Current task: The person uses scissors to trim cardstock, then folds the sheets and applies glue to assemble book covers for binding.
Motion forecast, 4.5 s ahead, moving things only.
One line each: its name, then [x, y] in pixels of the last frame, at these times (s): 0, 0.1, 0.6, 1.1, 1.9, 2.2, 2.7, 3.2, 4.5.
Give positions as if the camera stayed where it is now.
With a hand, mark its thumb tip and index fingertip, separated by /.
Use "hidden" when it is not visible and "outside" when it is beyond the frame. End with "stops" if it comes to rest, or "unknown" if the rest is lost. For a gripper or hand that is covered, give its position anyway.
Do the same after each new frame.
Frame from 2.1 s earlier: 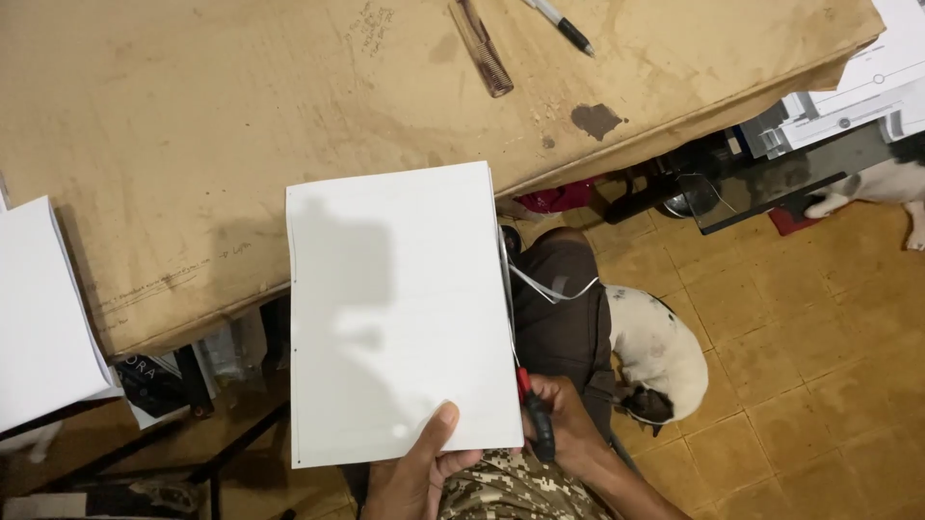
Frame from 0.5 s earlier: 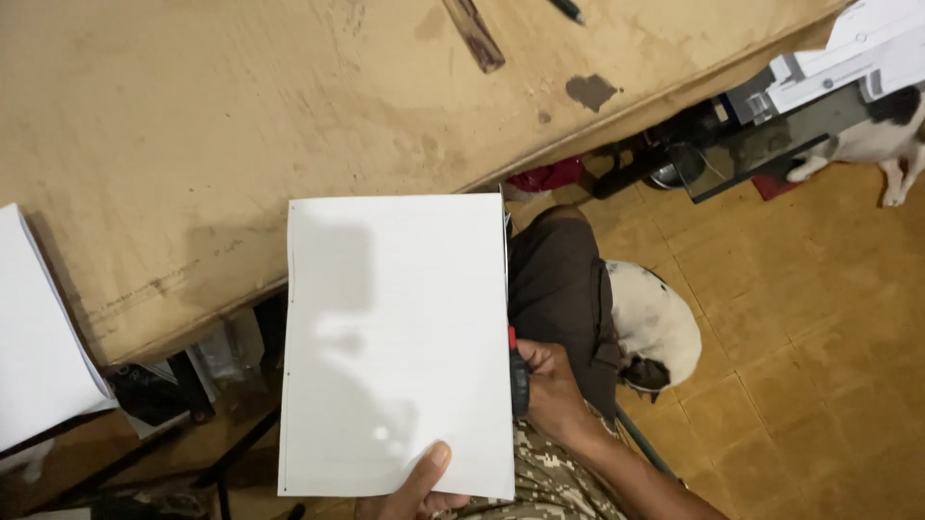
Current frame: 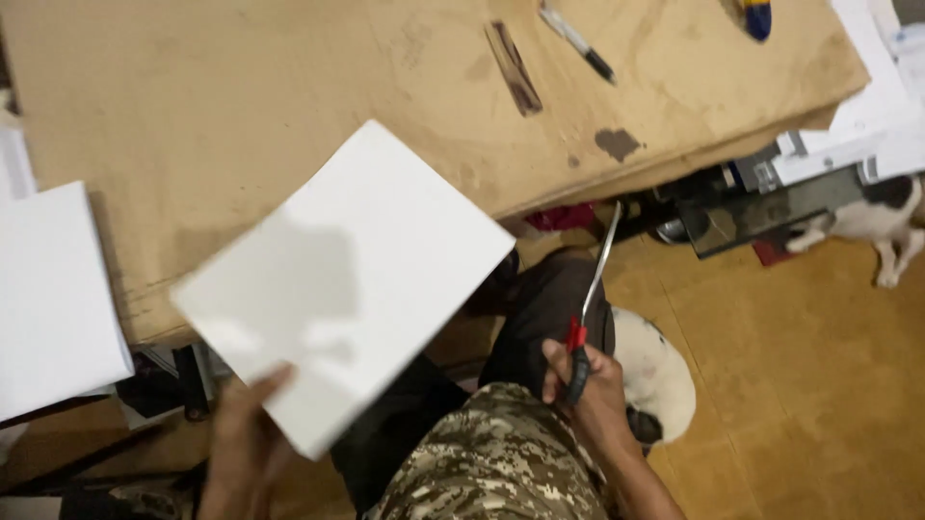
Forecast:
thick block of white pages: [344, 282] [321, 241] [325, 227] [385, 231] [385, 232] [386, 233] [389, 232] [387, 232] [396, 259]
red and black scissors: [580, 326] [579, 328] [563, 346] [543, 364] [528, 364] stops
left hand: [286, 372]/[292, 336] [185, 349]/[245, 311] [435, 272]/[428, 260] [493, 305]/[491, 304] [497, 306]/[492, 301] [501, 305]/[490, 293] [503, 304]/[491, 288] [499, 303]/[493, 298] [461, 321]/[425, 300]
right hand: [546, 342]/[566, 376] [547, 346]/[567, 382] [537, 375]/[550, 396] [549, 399]/[533, 421] [524, 402]/[519, 424] [521, 403]/[514, 418] [513, 402]/[515, 422] [513, 412]/[522, 424] [510, 402]/[526, 419]

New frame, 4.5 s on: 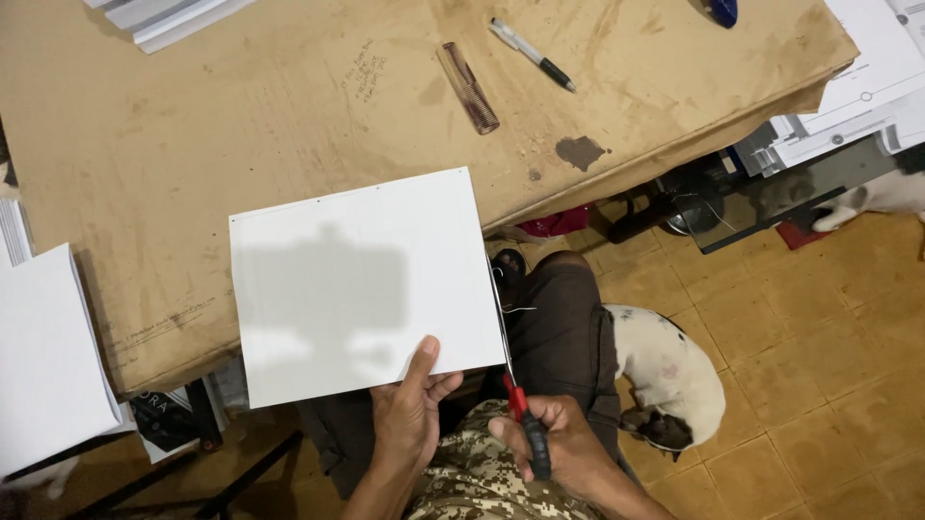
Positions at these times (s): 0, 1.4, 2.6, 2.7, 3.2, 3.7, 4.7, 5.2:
thick block of white pages: [366, 286] [379, 321] [382, 346] [383, 348] [383, 360] [373, 355] [275, 211] [275, 211]
red and black scissors: [513, 383] [522, 387] [522, 384] [520, 383] [518, 373] [526, 370] [590, 349] [608, 328]
left hand: [433, 344]/[401, 323] [450, 404]/[446, 382] [452, 400]/[410, 374] [450, 405]/[410, 380] [450, 425]/[410, 396] [407, 441]/[423, 431] [110, 244]/[114, 233] [107, 249]/[129, 243]
right hand: [493, 423]/[510, 439] [498, 419]/[516, 448] [500, 427]/[491, 415] [499, 422]/[491, 412] [492, 410]/[483, 400] [513, 416]/[534, 430] [580, 382]/[598, 406] [585, 360]/[596, 379]

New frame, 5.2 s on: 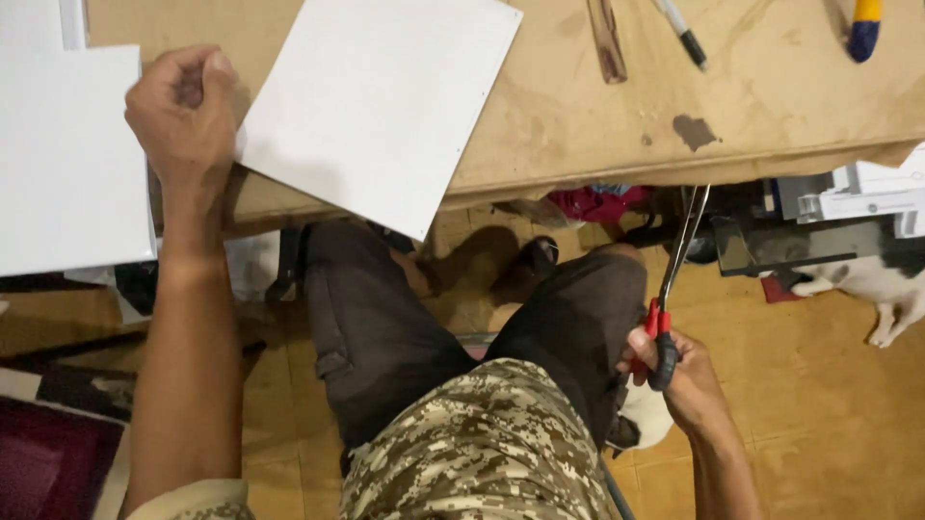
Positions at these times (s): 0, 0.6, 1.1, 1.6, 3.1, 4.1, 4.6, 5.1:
thick block of white pages: [380, 84] [380, 84] [380, 84] [380, 84] [380, 84] [394, 91] [400, 105] [423, 135]
red and black scissors: [661, 309] [633, 317] [647, 317] [711, 227] [720, 44] [734, 40] [756, 28] [756, 28]
left hand: [215, 62]/[234, 67] [228, 71]/[238, 68] [215, 65]/[233, 65] [221, 64]/[237, 63] [207, 46]/[223, 45] [313, 76]/[294, 54] [367, 32]/outside [447, 29]/outside
right hand: [630, 333]/[632, 354] [602, 341]/[608, 351] [616, 350]/[622, 357] [644, 277]/[688, 206] [714, 104]/[724, 95] [731, 77]/[742, 70] unknown

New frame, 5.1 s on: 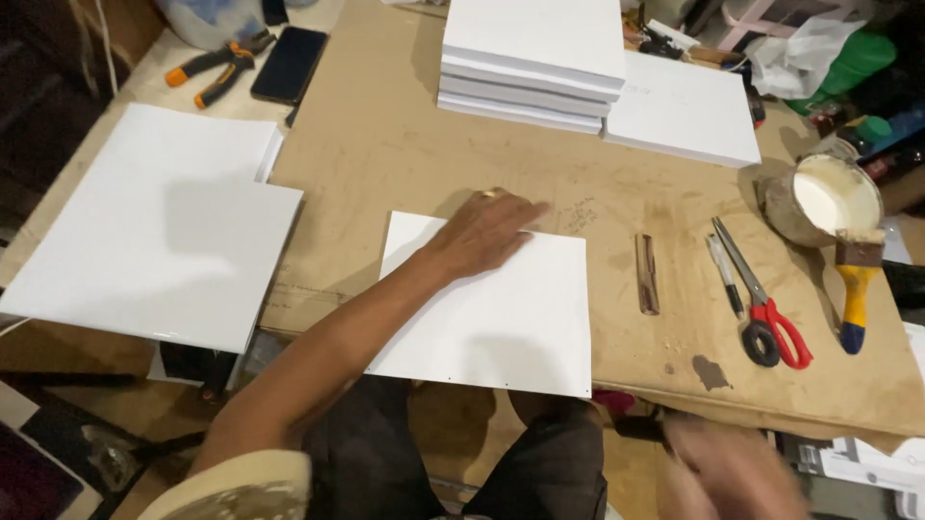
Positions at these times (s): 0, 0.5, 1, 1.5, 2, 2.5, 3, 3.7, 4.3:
thick block of white pages: [481, 303] [480, 279] [487, 283] stops
folded white sheet: [156, 263] [156, 263] [156, 263] [156, 263] [157, 255] [127, 261] [484, 196] [518, 254] [504, 273]
small brown comb: [646, 273] [646, 273] [644, 266] [706, 275] stops
left hand: [524, 238]/[541, 208] [401, 359]/[391, 297] [406, 360]/[391, 314] [392, 354]/[386, 328] [297, 270]/[235, 210] [164, 237]/[180, 220] [302, 246]/[307, 194] [391, 350]/[371, 293] [391, 349]/[378, 322]
right hand: [625, 410]/[644, 388] [542, 384]/[568, 329] [608, 294]/[619, 275] [641, 296]/[643, 292] [605, 320]/[595, 309] [615, 310]/[615, 298] [634, 318]/[654, 214] [595, 313]/[595, 299] [578, 315]/[580, 311]

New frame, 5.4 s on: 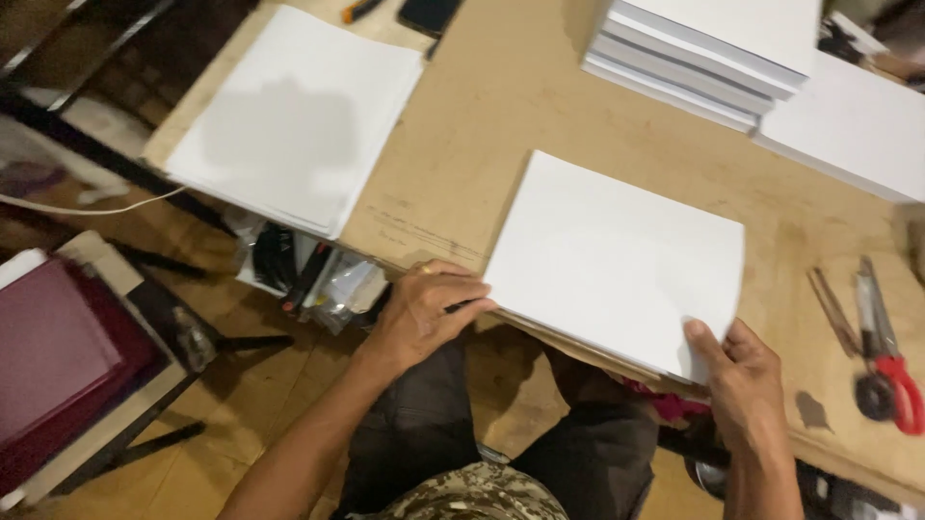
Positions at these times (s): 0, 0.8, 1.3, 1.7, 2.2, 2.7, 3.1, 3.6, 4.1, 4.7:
thick block of white pages: [619, 266] [619, 266] [619, 266] [622, 251] [620, 241] stops
folded white sheet: [622, 260] [611, 262] [615, 261] [620, 247] stops
small brown comb: [834, 312] [834, 312] [834, 312] [834, 312] [834, 312] [834, 312] [834, 312] [834, 312] [782, 313] [510, 264]
left hand: [493, 306]/[491, 290] [492, 307]/[495, 297] [493, 311]/[498, 296] [503, 298]/[504, 293] [615, 333]/[631, 337] [505, 295]/[521, 285] [521, 300]/[537, 293] [527, 293]/[540, 281] [514, 279]/[541, 208] [504, 287]/[544, 201]
right hand: [693, 323]/[688, 317] [695, 345]/[708, 325] [688, 390]/[694, 377] [695, 371]/[694, 365] [664, 360]/[673, 347] [665, 360]/[664, 342] [553, 321]/[541, 304] [760, 358]/[756, 384] [787, 334]/[817, 308] [503, 335]/[519, 269]

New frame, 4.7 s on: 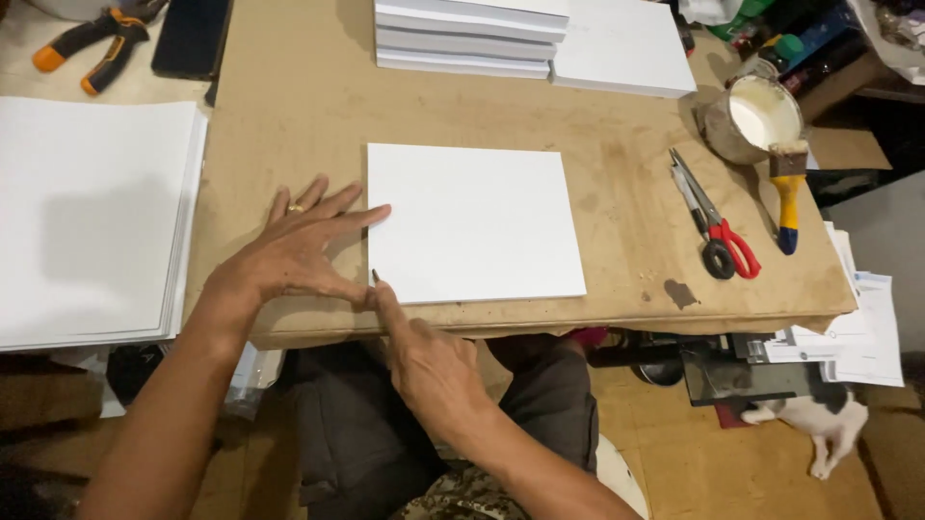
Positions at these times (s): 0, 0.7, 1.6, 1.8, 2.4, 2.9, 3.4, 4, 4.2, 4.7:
thick block of white pages: [473, 222] [473, 222] [473, 226] [471, 227] [476, 270] [621, 262] [502, 276] [493, 276] [491, 278] [442, 289]
red and black scissors: [715, 224] [715, 224] [715, 224] [719, 229] [755, 278] [728, 346] [626, 431] [611, 464] [613, 464] [612, 454]
folded white sheet: [473, 220] [473, 220] [474, 224] [472, 224] [477, 267] hidden hidden hidden hidden hidden
small brown comb: [377, 282] [367, 285] [644, 246] stops
left hand: [378, 307]/[387, 208] [366, 305]/[382, 209] [477, 215]/[449, 157] [483, 161]/[466, 150] [506, 364]/[526, 291] [605, 259]/[640, 229] [444, 269]/[423, 251] [440, 366]/[444, 354] [461, 360]/[462, 349] [363, 383]/[373, 377]
right hand: [402, 350]/[390, 282] [388, 351]/[385, 285] [704, 236]/[707, 213] [731, 266]/[739, 255] [746, 313]/[755, 312] [703, 371]/[700, 378] [604, 462]/[611, 460] [593, 483]/[587, 487] [596, 484]/[590, 492] [594, 473]/[587, 486]

